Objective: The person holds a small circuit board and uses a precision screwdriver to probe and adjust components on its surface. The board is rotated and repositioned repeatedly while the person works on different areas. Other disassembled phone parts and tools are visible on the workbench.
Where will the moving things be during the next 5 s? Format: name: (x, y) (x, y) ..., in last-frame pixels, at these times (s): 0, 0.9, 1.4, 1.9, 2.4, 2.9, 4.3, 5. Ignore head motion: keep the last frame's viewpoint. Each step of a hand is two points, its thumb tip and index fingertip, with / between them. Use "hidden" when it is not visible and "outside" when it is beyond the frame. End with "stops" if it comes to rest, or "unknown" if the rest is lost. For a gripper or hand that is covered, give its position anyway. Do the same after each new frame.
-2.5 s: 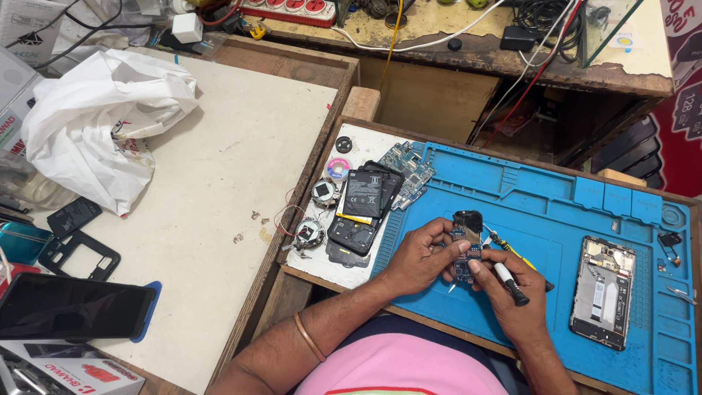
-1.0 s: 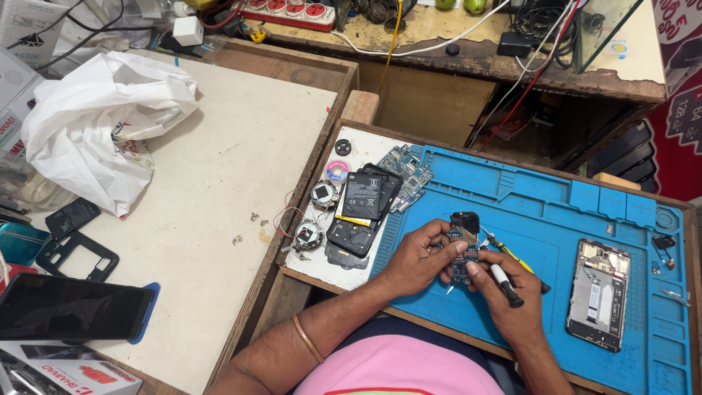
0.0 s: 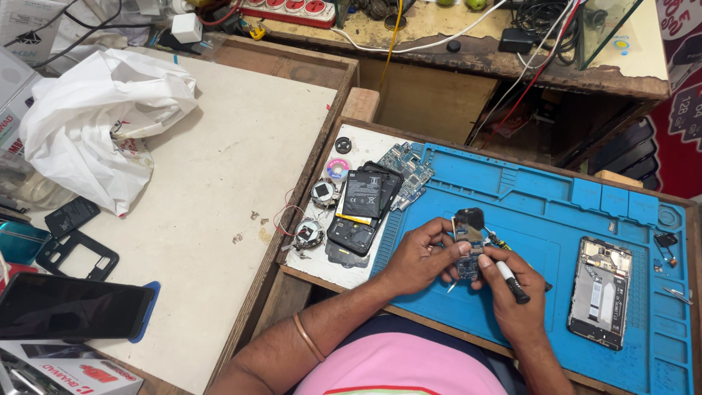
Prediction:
black and white precision screwdriver: (508, 274) (508, 278) (506, 277) (504, 278) (504, 277) (502, 276) (495, 283) (487, 286)
left hand: (464, 248)/(464, 239) (462, 248)/(457, 250) (462, 248)/(464, 246) (459, 247)/(464, 236) (458, 243)/(464, 237) (454, 237)/(459, 229) stops
right hand: (484, 262)/(480, 252) (475, 266)/(476, 259) (471, 271)/(473, 262) (466, 275)/(470, 262) (465, 278)/(470, 260) (465, 277)/(472, 256) (465, 277)/(467, 264) (455, 289)/(457, 260)

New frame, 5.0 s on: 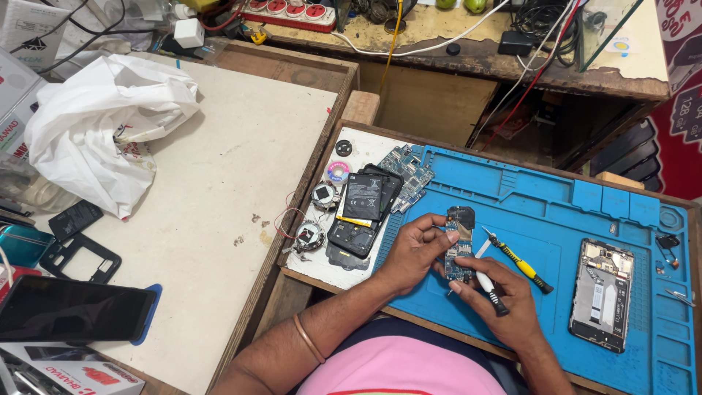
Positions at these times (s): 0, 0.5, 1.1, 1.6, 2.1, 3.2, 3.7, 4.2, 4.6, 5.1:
black and white precision screwdriver: (487, 286) (493, 288) (500, 284) (493, 284) (497, 282) (515, 278) stops
left hand: (452, 235)/(457, 229) (453, 234)/(458, 228) (453, 233)/(456, 225) (456, 236)/(460, 226) (449, 227)/(453, 219) stops
right hand: (455, 290)/(457, 260) (458, 286)/(463, 261) (459, 280)/(476, 266) (457, 287)/(466, 264) (460, 284)/(472, 259) (482, 269)/(489, 260) (489, 265)/(498, 257) (487, 267)/(498, 259) (484, 270)/(493, 262) (484, 268)/(492, 262)

